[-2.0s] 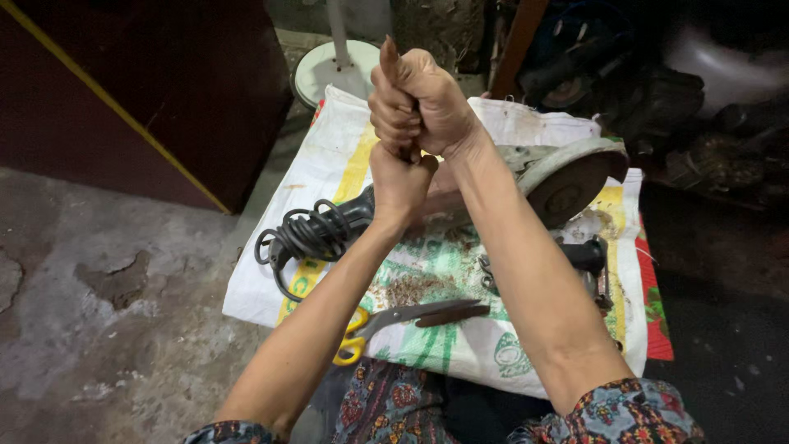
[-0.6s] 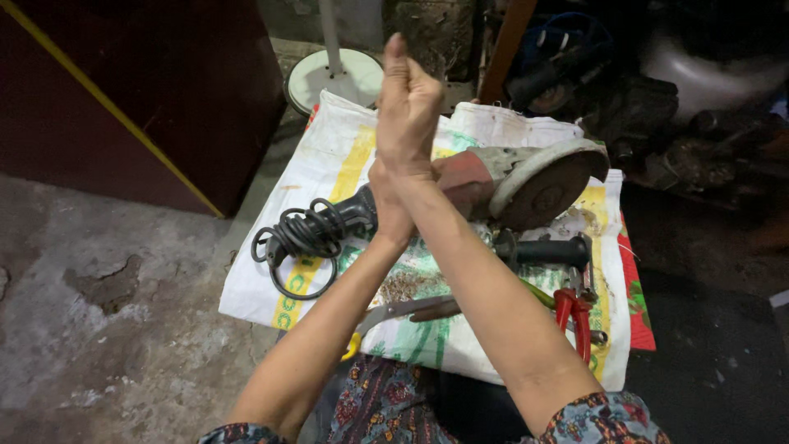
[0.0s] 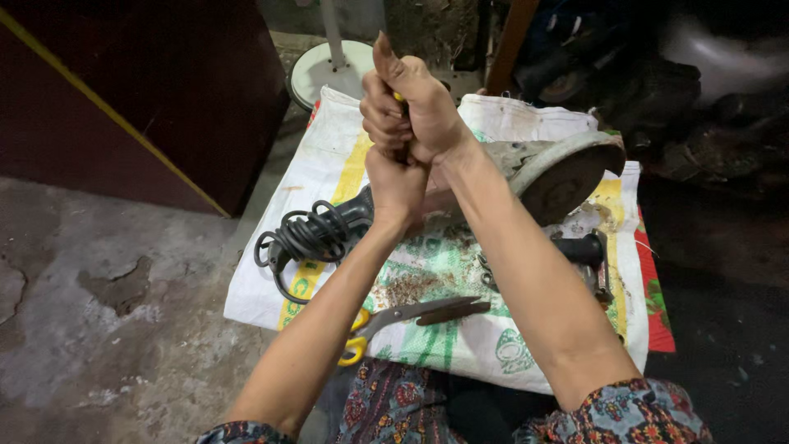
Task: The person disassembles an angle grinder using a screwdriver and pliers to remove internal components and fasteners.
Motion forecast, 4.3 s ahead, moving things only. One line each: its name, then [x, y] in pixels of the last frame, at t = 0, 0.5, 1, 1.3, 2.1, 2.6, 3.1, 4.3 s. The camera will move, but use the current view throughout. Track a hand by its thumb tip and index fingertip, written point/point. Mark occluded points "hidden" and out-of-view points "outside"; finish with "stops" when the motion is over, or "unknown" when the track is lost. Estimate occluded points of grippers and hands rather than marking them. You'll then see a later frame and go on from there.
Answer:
left hand: [422, 147]/[422, 148] [437, 155]/[432, 152] [426, 143]/[419, 137] [421, 144]/[412, 142] [431, 144]/[428, 145] [448, 149]/[442, 132] [435, 139]/[431, 137] [433, 148]/[432, 126]
right hand: [393, 49]/[409, 116] [425, 36]/[417, 106] [436, 23]/[413, 87] [383, 37]/[374, 95] [408, 30]/[414, 96] [449, 21]/[425, 87] [431, 29]/[415, 99] [439, 28]/[419, 89]

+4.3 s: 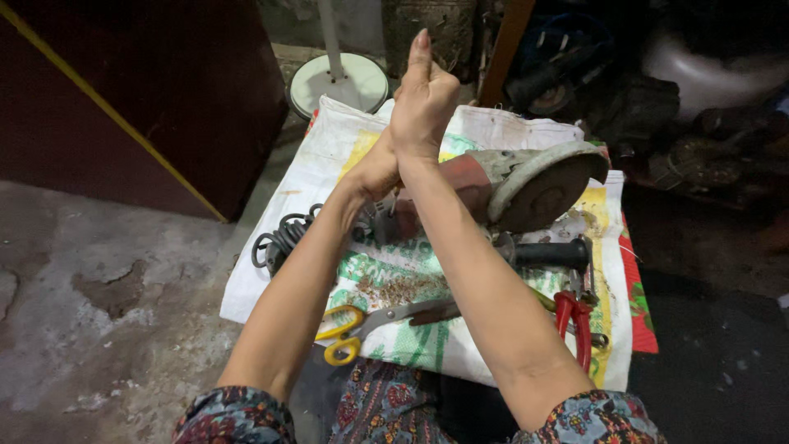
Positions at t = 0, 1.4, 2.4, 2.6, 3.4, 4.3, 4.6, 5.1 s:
yellow-handled screwdriver: hidden hidden [399, 134] [400, 153] hidden [399, 137] [408, 148] [414, 136]
left hand: [424, 150]/[423, 129] [425, 150]/[422, 152] [411, 147]/[404, 149] [411, 153]/[408, 148] [429, 160]/[422, 148] [423, 145]/[406, 158] [429, 148]/[419, 151] [426, 149]/[422, 131]
right hand: [426, 35]/[409, 93] [384, 47]/[397, 107] [401, 36]/[394, 105] [393, 54]/[409, 111] [418, 32]/[402, 98] [386, 43]/[405, 102] [399, 43]/[422, 100] [393, 33]/[393, 97]

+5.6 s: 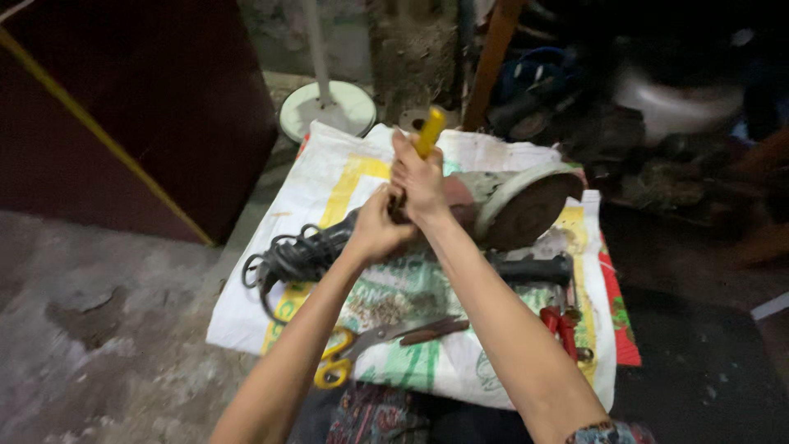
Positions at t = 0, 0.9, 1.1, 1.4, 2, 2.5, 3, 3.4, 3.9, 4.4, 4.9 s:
yellow-handled screwdriver: [418, 153] [453, 245] [444, 234] [442, 202] [400, 123] [388, 148] [394, 154] [389, 146] [388, 138] [398, 147] [392, 144]
red and grey angle grinder: [459, 203] [439, 201] [439, 197] [425, 198] [435, 203] [445, 212] stops
yellow-handled scissors: [377, 334] [377, 334] [377, 334] [377, 334] [377, 334] [377, 334] [401, 314] [403, 307] [408, 298] stops
green-handled pliers: [513, 290] [513, 290] [513, 290] [513, 290] [513, 290] [513, 290] [513, 290] [513, 290] [513, 290] [512, 307] [426, 288]
red-handled cutting pliers: [561, 326] [561, 326] [561, 326] [561, 326] [561, 326] [561, 326] [561, 326] [561, 326] [561, 326] [561, 326] [529, 320]
silver ring wrench: [534, 322] [534, 322] [534, 322] [534, 322] [534, 322] [534, 322] [534, 322] [534, 322] [534, 322] [534, 322] [490, 315]
left hand: [420, 226]/[404, 201] [409, 250]/[378, 186] [410, 249]/[377, 186] [409, 249]/[378, 187] [416, 232]/[389, 186] [400, 176]/[400, 176] [402, 184]/[401, 186] [399, 175]/[399, 175] [398, 168]/[399, 168] [407, 176]/[408, 177] [404, 174]/[405, 176]
right hand: [399, 128]/[408, 145] [431, 222]/[433, 224] [424, 215]/[426, 220] [415, 191]/[420, 203] [386, 128]/[397, 135] [395, 297]/[404, 264] [434, 294]/[428, 286] [397, 310]/[406, 295] [464, 277]/[464, 274] [462, 278]/[462, 256] [433, 307]/[437, 270]

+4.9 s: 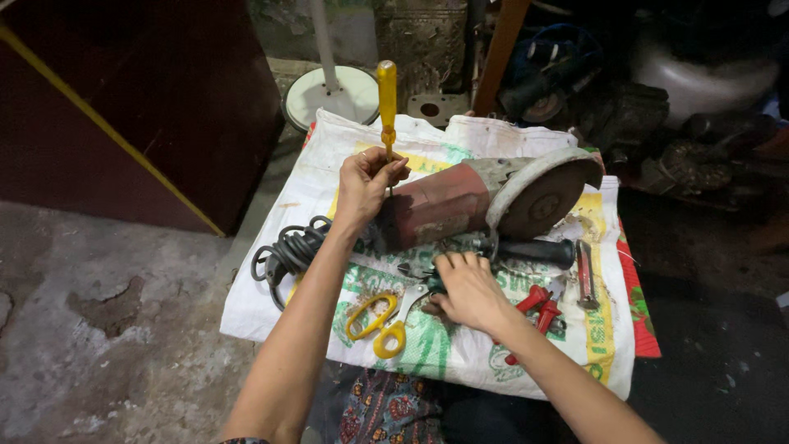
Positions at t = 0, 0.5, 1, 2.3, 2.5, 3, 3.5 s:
yellow-handled screwdriver: [388, 131] [389, 137] [390, 139] [402, 149] [403, 150] [402, 150] [387, 143]
green-handled pliers: [432, 281] [433, 284] [442, 255] [448, 117] [444, 120] [443, 123] [417, 210]
red-handled cutting pliers: [538, 311] [510, 308] stops
silver ring wrench: [494, 306] [452, 300] [479, 303] stops
right hand: [433, 299]/[436, 261] [461, 298]/[430, 259] [434, 264]/[439, 250] [482, 124]/[486, 88] [478, 123]/[482, 93] [477, 127]/[474, 97] [475, 241]/[457, 212]

